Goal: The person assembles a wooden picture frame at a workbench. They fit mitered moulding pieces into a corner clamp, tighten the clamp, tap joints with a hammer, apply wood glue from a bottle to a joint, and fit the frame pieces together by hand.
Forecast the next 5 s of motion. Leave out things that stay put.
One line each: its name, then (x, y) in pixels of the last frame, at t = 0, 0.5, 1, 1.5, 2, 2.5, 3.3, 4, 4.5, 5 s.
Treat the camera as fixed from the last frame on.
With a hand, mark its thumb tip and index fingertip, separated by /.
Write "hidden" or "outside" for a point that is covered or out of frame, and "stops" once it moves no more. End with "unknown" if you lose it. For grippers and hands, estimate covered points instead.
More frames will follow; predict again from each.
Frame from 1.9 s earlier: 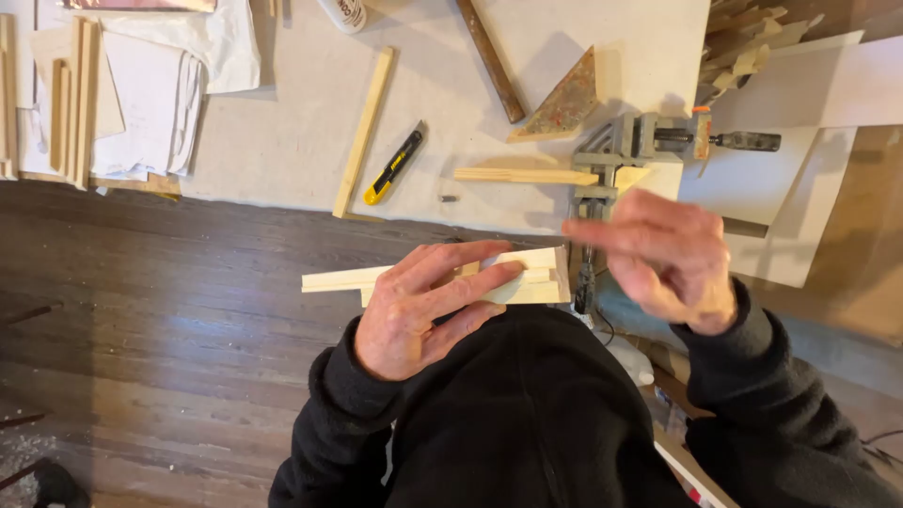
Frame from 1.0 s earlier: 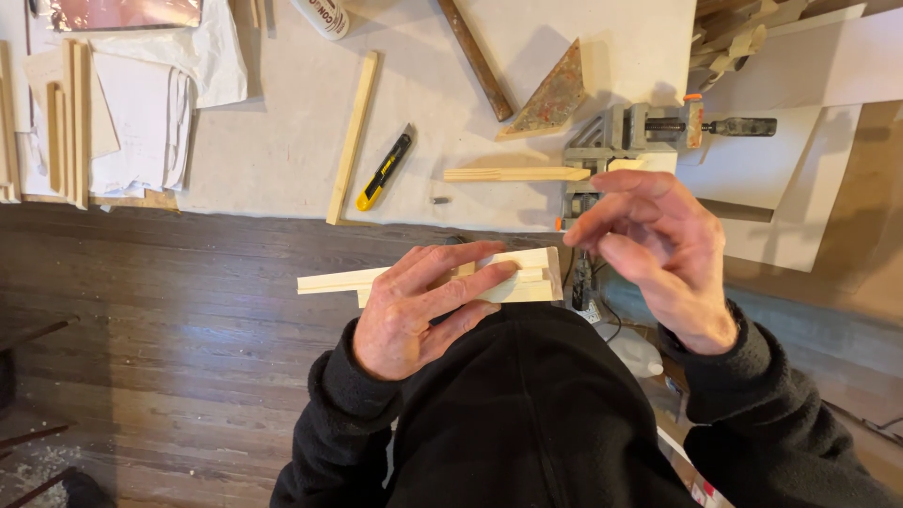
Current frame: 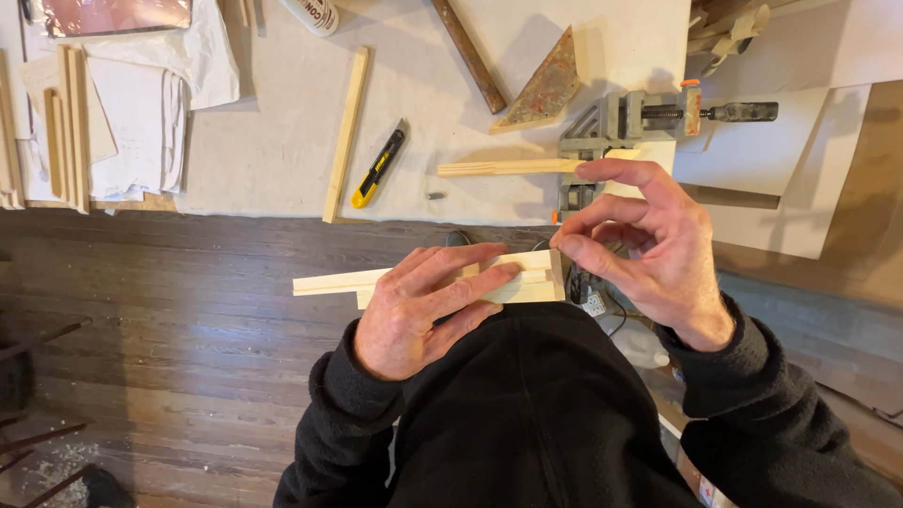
long wooden moulding piece: (429, 277) (380, 279) (428, 287) (437, 291) (427, 283) (443, 302) (474, 251) (470, 211) (527, 209) (633, 122)
short wooden moulding piece: (466, 294) (420, 285) (482, 314) (501, 346) (535, 314) (662, 300) (618, 262) (558, 203) (558, 227) (581, 149)
left hand: (491, 313)/(511, 266) (439, 298)/(443, 254) (487, 322)/(501, 277) (498, 335)/(509, 292) (501, 308)/(512, 268) (556, 314)/(568, 273) (594, 286)/(628, 261) (563, 251)/(588, 223) (602, 302)/(617, 289) (600, 212)/(629, 196)
right hand: (567, 239)/(583, 170) (532, 277)/(543, 198) (629, 326)/(574, 262) (627, 342)/(589, 287) (707, 273)/(623, 267) (646, 249)/(624, 238) (698, 266)/(702, 276) (741, 317)/(728, 333) (648, 228)/(644, 171) (662, 107)/(679, 51)

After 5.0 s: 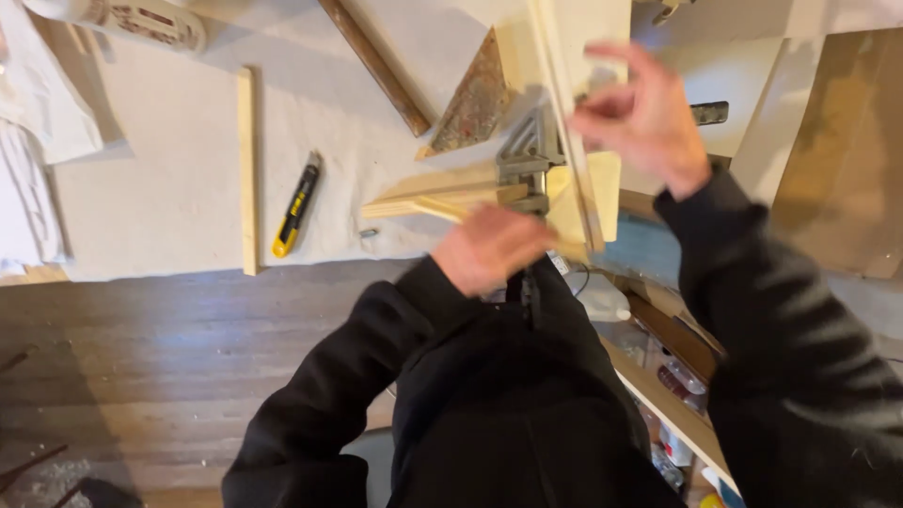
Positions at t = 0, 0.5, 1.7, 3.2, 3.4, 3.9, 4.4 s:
long wooden moulding piece: (563, 113) (570, 85) (562, 88) (551, 66) stops
short wooden moulding piece: (473, 220) (506, 173) (520, 158) (520, 158) (520, 158) (520, 158) (469, 164)
mitered wooden spacer strip: (437, 202) (437, 202) (437, 202) (437, 202) (440, 202) (454, 199) (467, 190)
rusty triangular plate: (474, 102) (474, 102) (526, 122) (535, 143) (515, 146) (497, 150) (505, 135)
left hand: (525, 250)/(550, 234) (508, 200)/(503, 187) (501, 141)/(504, 94) (482, 182)/(475, 137) (413, 224)/(430, 202) (437, 225)/(466, 200) (480, 211)/(504, 184)
right hand: (575, 123)/(586, 51) (571, 48)/(586, 38) (564, 81)/(585, 33) (555, 110)/(554, 60) (525, 171)/(507, 126) (510, 166)/(493, 120) (517, 152)/(504, 122)

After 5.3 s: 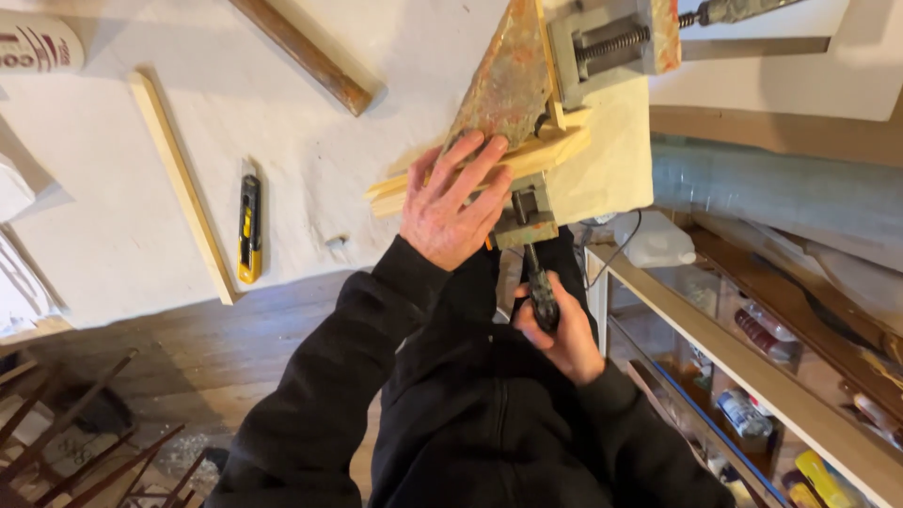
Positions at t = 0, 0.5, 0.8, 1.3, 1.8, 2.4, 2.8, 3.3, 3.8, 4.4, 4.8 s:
long wooden moulding piece: (543, 28) (543, 28) (543, 28) (543, 28) (543, 28) outside outside outside outside stops
short wooden moulding piece: (459, 159) (461, 158) (456, 161) (453, 162) (453, 174) (440, 175) (460, 133) (461, 121) (458, 106) stops
mitered wooden spacer strip: (487, 169) (487, 166) (483, 170) (483, 169) (479, 177) (455, 195) (464, 173) (464, 167) stops
rusty triangular plate: (508, 87) (503, 85) (501, 86) (505, 87) (512, 82) (500, 96) (496, 97) stops
black clamp screw handle: (741, 7) (741, 7) (741, 7) (741, 7) (741, 7) hidden hidden hidden (710, 29) (703, 35) (704, 54)
black clamp screw handle: (543, 302) (541, 291) (537, 292) (537, 300) (536, 293) (519, 296) stops
left hand: (498, 192)/(504, 169) (500, 189)/(502, 169) (497, 190)/(501, 173) (500, 187)/(505, 171) (502, 191)/(506, 169) (535, 198)/(542, 138) (533, 191)/(540, 133) (532, 188)/(536, 131) (527, 173)/(536, 132) (524, 185)/(537, 135) (528, 183)/(540, 131)
right hand: (560, 284)/(528, 282) (554, 290)/(521, 283) (546, 296)/(534, 278) (549, 287)/(520, 285) (552, 276)/(519, 300) outside outside outside (686, 63)/outside (704, 68)/(715, 7) (709, 26)/(710, 76)

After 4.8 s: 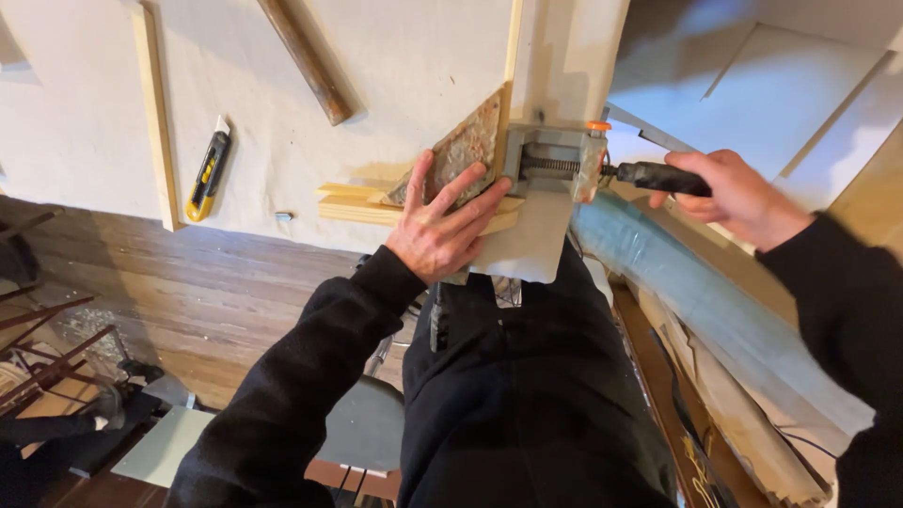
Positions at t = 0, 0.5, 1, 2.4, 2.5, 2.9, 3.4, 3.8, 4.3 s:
mitered wooden spacer strip: (412, 217) (411, 218) (412, 218) (498, 204) (494, 196) (449, 227) (414, 215) (406, 218) (399, 217)
rusty triangular plate: (467, 150) (468, 147) (466, 147) (495, 93) (485, 75) (476, 109) (439, 152) stops
black clamp screw handle: (666, 178) (663, 177) (645, 171) (654, 151) hidden hidden hidden hidden hidden
black clamp screw handle: (437, 326) (437, 326) (437, 326) (461, 309) (454, 308) hidden hidden hidden hidden
left hand: (472, 242)/(495, 204) (469, 240)/(492, 201) (469, 239)/(488, 206) (480, 214)/(501, 176) (476, 212)/(494, 172) (434, 221)/(468, 187) (339, 195)/(361, 180) (342, 193)/(364, 176) (348, 194)/(370, 177)
right hand: (674, 160)/(660, 202) (665, 199)/(667, 154) (635, 164)/(653, 166) (449, 298)/(468, 299) (435, 305)/(472, 302) (433, 244)/(478, 226) (434, 242)/(472, 224) (401, 246)/(460, 227) (404, 243)/(451, 230)

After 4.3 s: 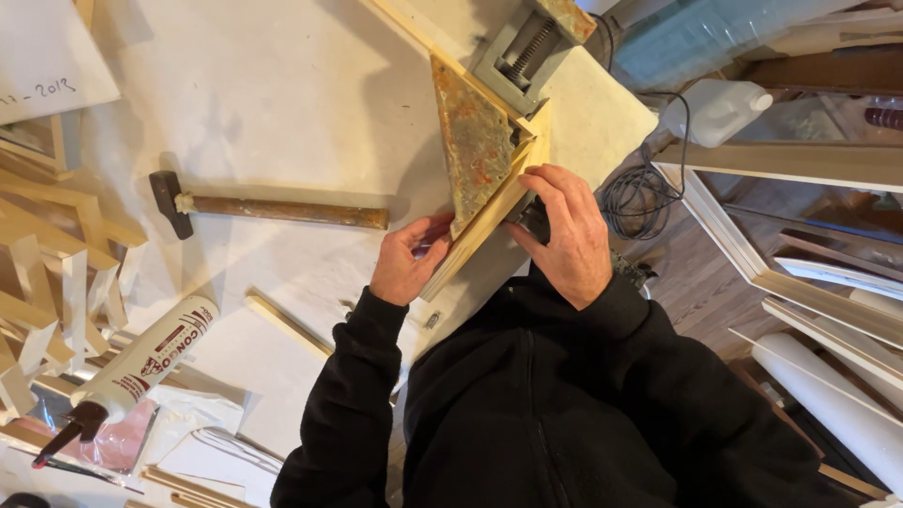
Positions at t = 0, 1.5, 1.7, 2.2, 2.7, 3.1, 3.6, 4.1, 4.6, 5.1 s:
short wooden moulding piece: (483, 206) (485, 220) (485, 221) (489, 222) (482, 222) stops
mitered wooden spacer strip: (490, 216) (490, 231) (490, 231) (493, 233) (488, 232) stops
right hand: (509, 228)/(525, 177) (518, 243)/(531, 178) (521, 246)/(534, 182) (524, 248)/(538, 182) (559, 211)/(592, 145) (569, 213)/(583, 146) (555, 186)/(586, 120) (568, 202)/(595, 127) (650, 209)/(641, 228) (606, 293)/(619, 264)

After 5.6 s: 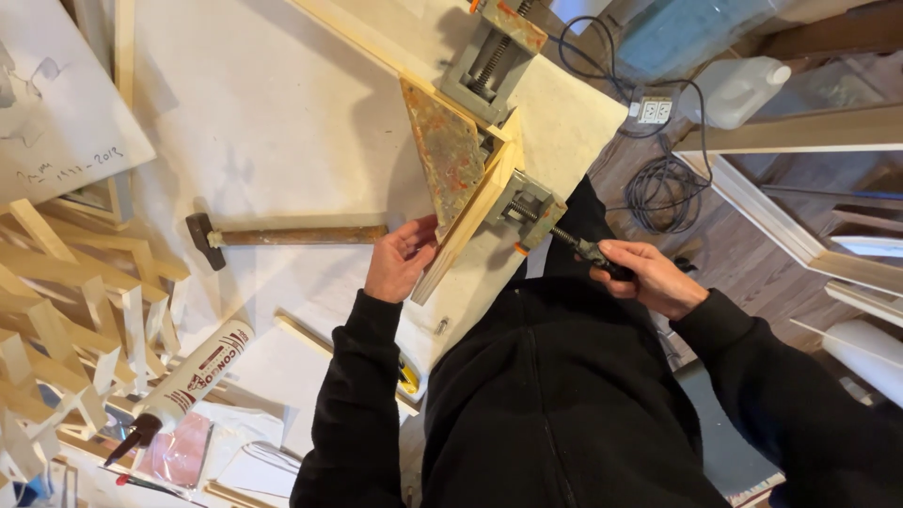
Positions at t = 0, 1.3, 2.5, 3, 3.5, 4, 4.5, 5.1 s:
small strip of metal nails: (442, 325) (442, 325) (442, 325) (450, 337) (505, 427) (539, 467) (552, 456) (542, 472)
black clamp screw handle: hidden outside outside outside (511, 112) stops
black clamp screw handle: (604, 261) (583, 258) (629, 216) (613, 232) (613, 232) hidden hidden hidden
left hand: (435, 245)/(438, 218) (424, 217)/(410, 191) (615, 193)/(625, 202) (471, 315)/(445, 311) (539, 354)/(529, 337) (565, 386)/(560, 373) (573, 398)/(567, 382) (566, 402)/(557, 385)
right hand: (605, 245)/(581, 259) (647, 59)/(644, 60) outside outside (539, 351)/(513, 358) (564, 379)/(547, 388) (575, 362)/(557, 355) (577, 395)/(544, 400)

